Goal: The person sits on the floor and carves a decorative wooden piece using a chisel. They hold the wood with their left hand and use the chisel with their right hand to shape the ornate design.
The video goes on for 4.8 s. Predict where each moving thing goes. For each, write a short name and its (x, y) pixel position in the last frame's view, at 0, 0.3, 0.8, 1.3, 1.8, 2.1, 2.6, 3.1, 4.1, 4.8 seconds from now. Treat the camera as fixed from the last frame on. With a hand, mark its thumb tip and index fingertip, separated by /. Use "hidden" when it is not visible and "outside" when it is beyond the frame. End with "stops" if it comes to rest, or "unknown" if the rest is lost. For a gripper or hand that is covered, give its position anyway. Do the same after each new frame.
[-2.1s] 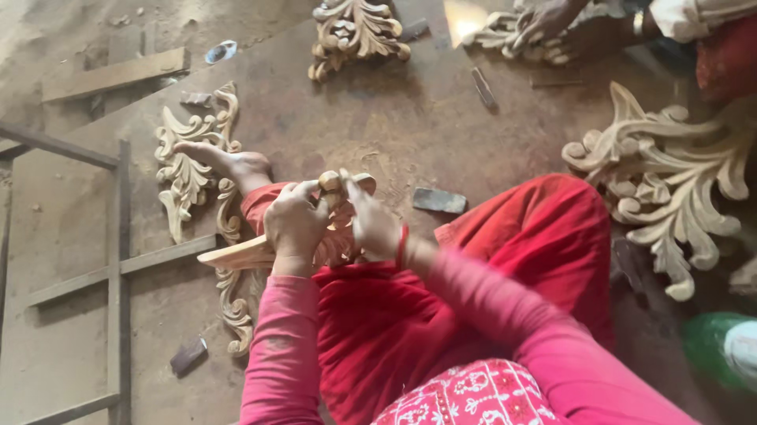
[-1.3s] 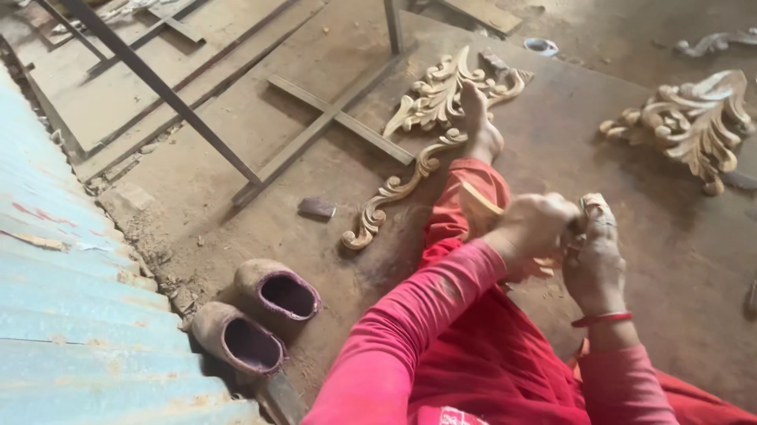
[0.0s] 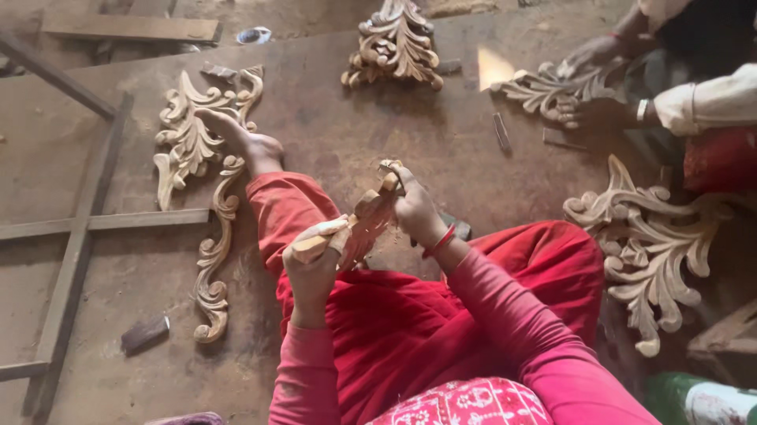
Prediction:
ornate carved wooden piece with a long stem: (364, 222) (370, 218) (391, 200) (397, 197) (380, 205) (383, 204) (383, 214) (381, 210) (394, 208) (387, 222)
small dark flat hand tool: hidden (389, 179) (412, 168) (419, 164) (402, 172) (424, 166) (395, 166) (399, 164) (408, 161) (402, 176)
left hand: (345, 230)/(341, 219) (349, 221)/(348, 212) (390, 197)/(388, 189) (381, 199)/(383, 192) (360, 204)/(363, 192) (363, 199)/(360, 193) (366, 197)/(362, 191) (385, 187)/(386, 181) (381, 212)/(378, 203) (364, 217)/(361, 209)
right hand: (395, 183)/(385, 155) (403, 195)/(393, 165) (425, 172)/(413, 145) (426, 178)/(414, 150) (420, 204)/(411, 184) (430, 174)/(426, 161) (400, 172)/(394, 158) (407, 159)/(400, 142) (405, 164)/(402, 159) (405, 189)/(407, 179)

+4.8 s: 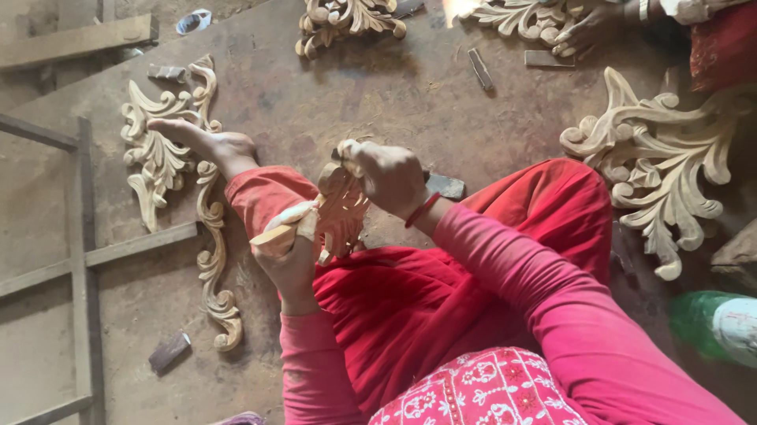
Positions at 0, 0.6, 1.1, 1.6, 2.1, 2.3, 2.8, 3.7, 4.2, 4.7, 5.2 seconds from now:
ornate carved wooden piece with a long stem: (336, 213) (333, 201) (321, 202) (326, 203) (319, 204) (313, 204) (312, 196) (322, 196) (326, 197) (330, 199) (340, 192)
small dark flat hand tool: (342, 157) (343, 159) (344, 160) (356, 159) (367, 155) (331, 147) (324, 148) (327, 146) (329, 146) hidden hidden
left hand: (310, 213)/(305, 205) (311, 214)/(311, 199) (305, 203)/(298, 196) (312, 198)/(308, 192) (300, 198)/(294, 191) (302, 200)/(299, 195) (316, 193)/(306, 189) (320, 192)/(314, 191) (319, 198)/(316, 205) (314, 193)/(311, 187) (371, 173)/(371, 167)
right hand: (349, 170)/(348, 159) (356, 173)/(347, 162) (355, 173)/(335, 158) (366, 170)/(350, 155) (363, 166)/(369, 144) (323, 155)/(323, 135) (314, 161)/(315, 137) (317, 155)/(316, 147) (316, 146)/(317, 135) (315, 158)/(314, 147) (303, 177)/(284, 151)

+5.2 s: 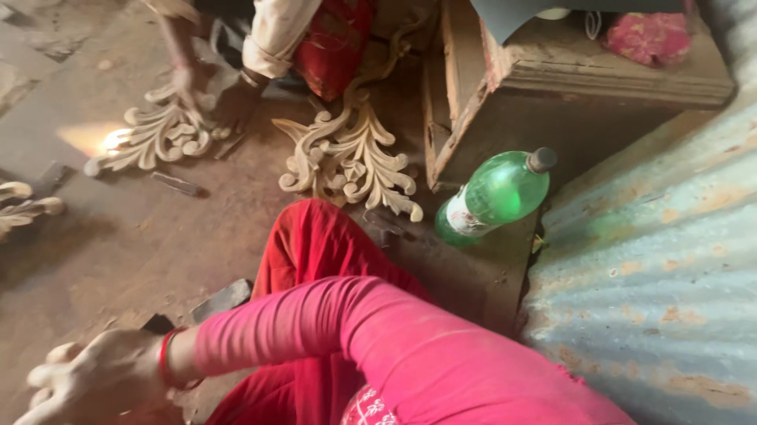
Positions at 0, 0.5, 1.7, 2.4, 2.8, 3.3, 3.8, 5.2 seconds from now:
ornate carved wooden piece with a long stem: (133, 404) (129, 394) outside outside outside outside (131, 421) (132, 391)
small dark flat hand tool: hidden hidden (76, 408) hidden hidden hidden (96, 390) hidden
left hand: (142, 364)/(136, 359) outside outside outside outside outside outside outside/(107, 423)
right hand: outside (66, 406)/(53, 389) (82, 416)/(38, 415) (125, 391)/(77, 399) (156, 389)/(114, 398) (143, 415)/(123, 417) (158, 401)/(75, 420) (81, 412)/(41, 372)

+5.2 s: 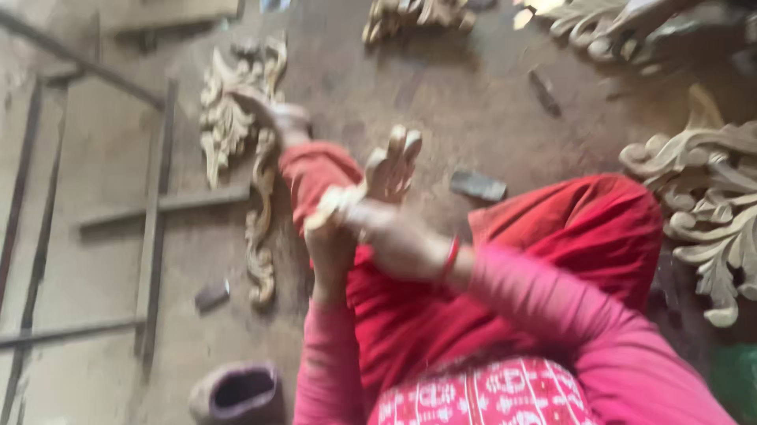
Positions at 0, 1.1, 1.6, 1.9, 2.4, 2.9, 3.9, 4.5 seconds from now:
ornate carved wooden piece with a long stem: (376, 187) (376, 164) (364, 148) (364, 165) (351, 183) (338, 171) (353, 169) (330, 198)
small dark flat hand tool: hidden hidden hidden (371, 126) (346, 152) (376, 179) (355, 165) (338, 147)
left hand: (356, 202)/(353, 187) (357, 199)/(355, 198) (350, 184)/(345, 180) (346, 186)/(338, 177) (354, 182)/(345, 179) (333, 174)/(327, 179) (350, 172)/(340, 171) (312, 169)/(321, 176)
right hand: (370, 181)/(386, 140) (352, 203)/(336, 205) (375, 183)/(348, 159) (388, 157)/(358, 130) (355, 168)/(341, 152) (384, 190)/(356, 174) (370, 184)/(345, 159) (346, 156)/(341, 136)

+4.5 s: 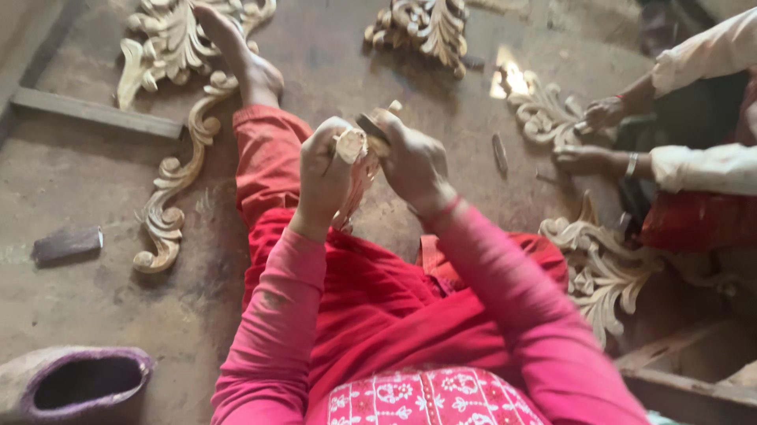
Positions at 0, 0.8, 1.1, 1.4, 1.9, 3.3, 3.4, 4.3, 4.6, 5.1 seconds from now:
ornate carved wooden piece with a long stem: (360, 171) (354, 163) (371, 169) (370, 169) (375, 177) (380, 180) (374, 189) (350, 191) (360, 190) (366, 197)
small dark flat hand tool: (373, 129) (399, 223) (373, 188) (372, 181) (366, 181) (365, 196) (370, 197) (354, 195) (350, 205) (355, 211)
left hand: (358, 136)/(356, 147) (288, 143)/(294, 166) (312, 167)/(311, 181) (313, 167)/(314, 180) (327, 172)/(324, 192) (327, 182)/(323, 203) (328, 183)/(329, 196) (324, 180)/(328, 178) (327, 185)/(332, 190) (338, 198)/(340, 200)
right hand: (375, 140)/(381, 119) (389, 229)/(398, 205) (374, 207)/(375, 175) (368, 193)/(373, 168) (371, 192)/(364, 171) (364, 204)/(361, 185) (364, 206)/(357, 188) (356, 217)/(342, 200) stops

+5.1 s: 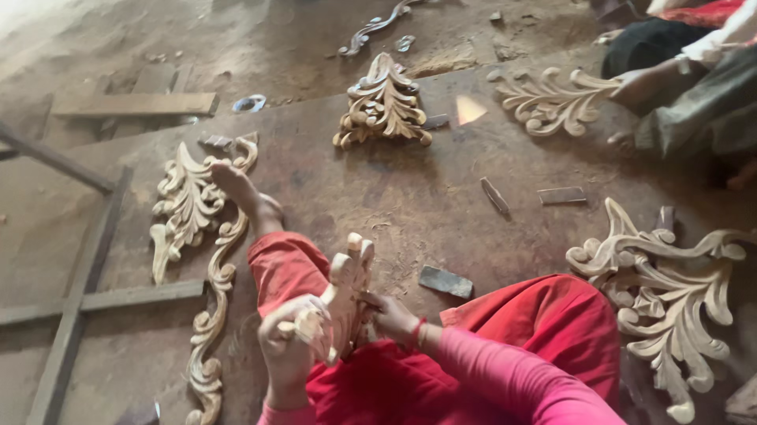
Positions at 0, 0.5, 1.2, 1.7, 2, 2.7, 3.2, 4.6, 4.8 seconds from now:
ornate carved wooden piece with a long stem: (341, 302) (341, 309) (344, 292) (340, 289) (343, 290) (336, 300) (340, 298) (330, 299) (325, 302)
small dark flat hand tool: (368, 301) (368, 314) (355, 301) (350, 297) (355, 302) (375, 329) (358, 305) (350, 313) (349, 314)
left hand: (314, 313)/(317, 314) (316, 319)/(317, 313) (289, 319)/(295, 335) (280, 322)/(288, 335) (266, 340)/(288, 350) (259, 331)/(266, 351) (264, 338)/(270, 356) (251, 349)/(263, 360) (246, 350)/(259, 363)
right hand: (367, 312)/(354, 295) (370, 309)/(354, 297) (362, 314)/(350, 304) (358, 308)/(347, 298) (356, 325)/(347, 304) (376, 334)/(366, 323) (362, 321)/(359, 304) (346, 325)/(340, 312) (355, 317)/(348, 303)

